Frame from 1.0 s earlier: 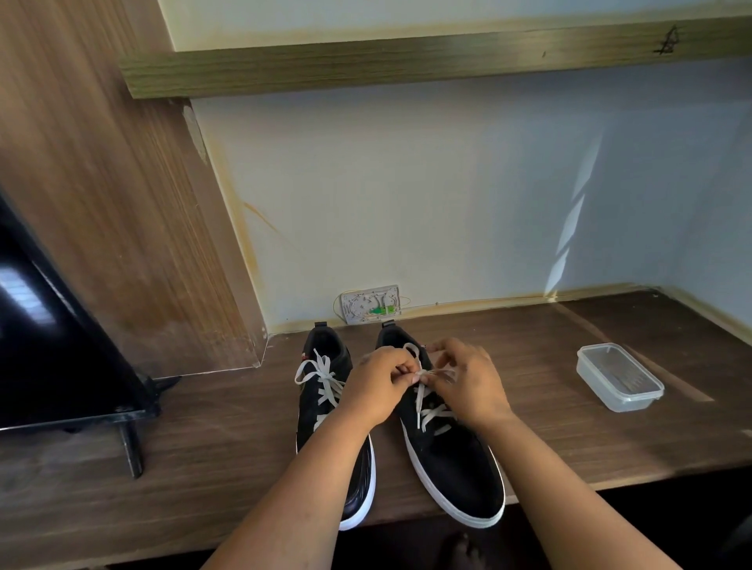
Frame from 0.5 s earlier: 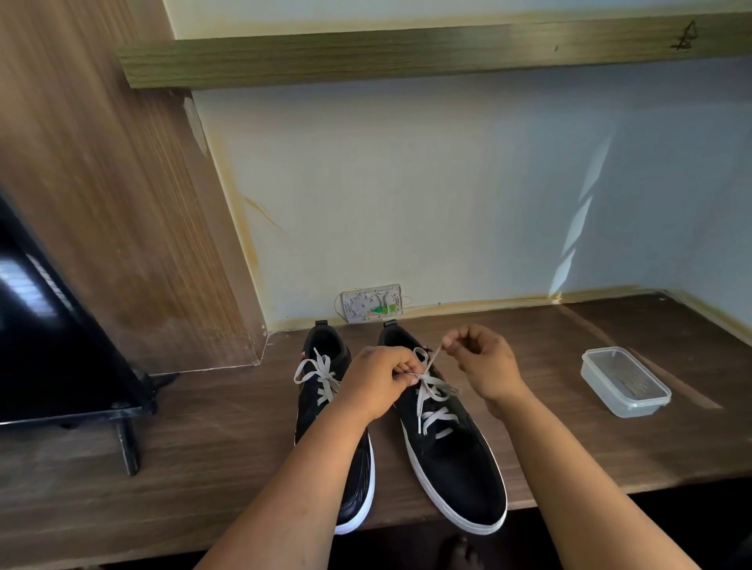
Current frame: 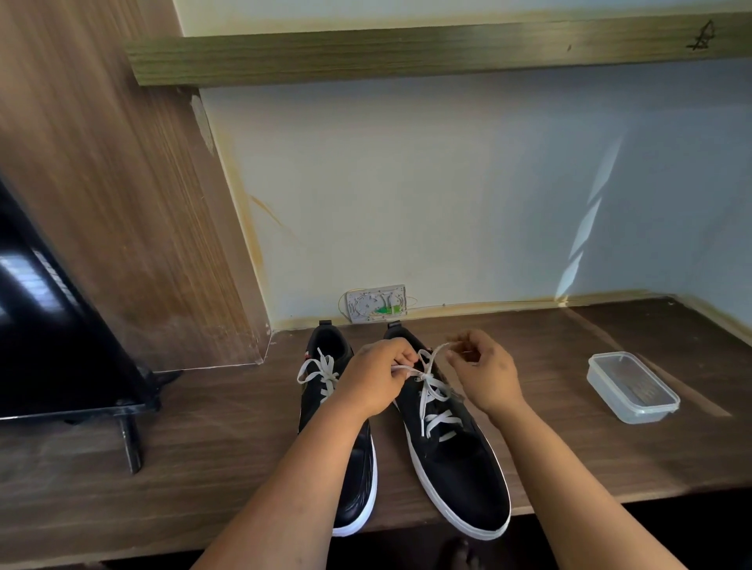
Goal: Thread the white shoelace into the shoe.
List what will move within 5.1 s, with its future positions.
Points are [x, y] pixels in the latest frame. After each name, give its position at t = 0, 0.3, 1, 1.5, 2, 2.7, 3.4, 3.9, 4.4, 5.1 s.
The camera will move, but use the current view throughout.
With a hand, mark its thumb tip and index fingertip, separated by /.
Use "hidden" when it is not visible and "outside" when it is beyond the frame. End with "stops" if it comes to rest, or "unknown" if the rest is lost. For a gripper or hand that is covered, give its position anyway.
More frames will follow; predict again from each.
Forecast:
left hand: [405, 369]/[416, 363] [413, 369]/[417, 369] [417, 372]/[418, 373] [414, 367]/[415, 354] [422, 375]/[425, 359] [423, 374]/[425, 370] [417, 366]/[416, 365] [410, 368]/[411, 368] [422, 366]/[420, 369] [372, 377]/[319, 334]
right hand: [446, 353]/[447, 342] [438, 402]/[444, 399] [439, 375]/[444, 376] [444, 380]/[439, 366] [435, 385]/[429, 371] [435, 399]/[447, 369] [430, 380]/[434, 373] [455, 381]/[448, 369] [433, 373]/[443, 379] [400, 444]/[447, 369]

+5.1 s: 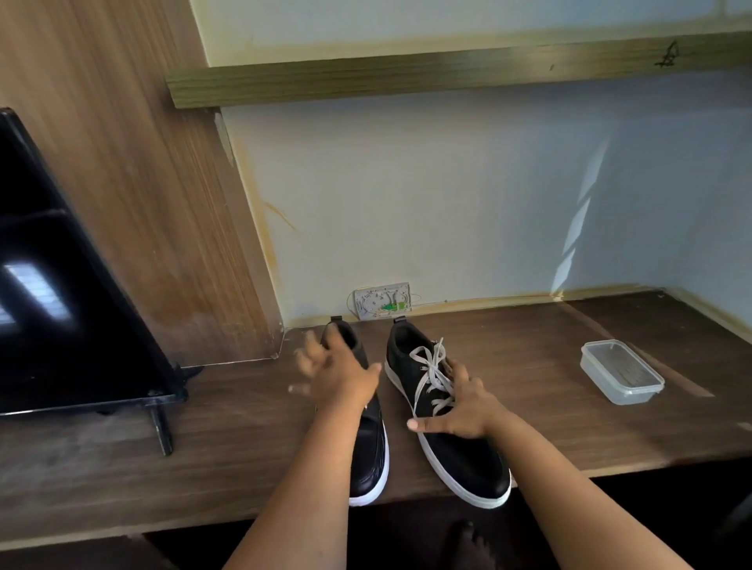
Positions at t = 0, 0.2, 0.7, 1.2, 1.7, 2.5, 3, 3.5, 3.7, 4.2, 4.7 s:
black sneaker with white sole: [448, 415] [439, 414] [435, 397] [463, 371] [413, 366] [407, 420] [446, 383] outside outside outside outside
black sneaker with white sole: [356, 411] [351, 414] [373, 416] [420, 415] [443, 421] [480, 466] [541, 425] outside outside outside outside
white shoelace: [434, 371] [429, 369] [429, 344] [433, 334] [408, 346] [407, 382] [450, 359] outside outside outside outside
left hand: [381, 365]/[332, 327] [382, 414]/[324, 399] [345, 386]/[350, 378] [384, 353]/[405, 330] [415, 388]/[398, 383] [410, 469]/[410, 455] [445, 460]/[468, 448] outside outside outside outside
right hand: [408, 423]/[449, 357] [407, 424]/[443, 363] [353, 413]/[417, 340] [415, 434]/[426, 340] [474, 370]/[497, 319] [452, 500]/[457, 495] [519, 492]/[507, 478] outside outside outside outside

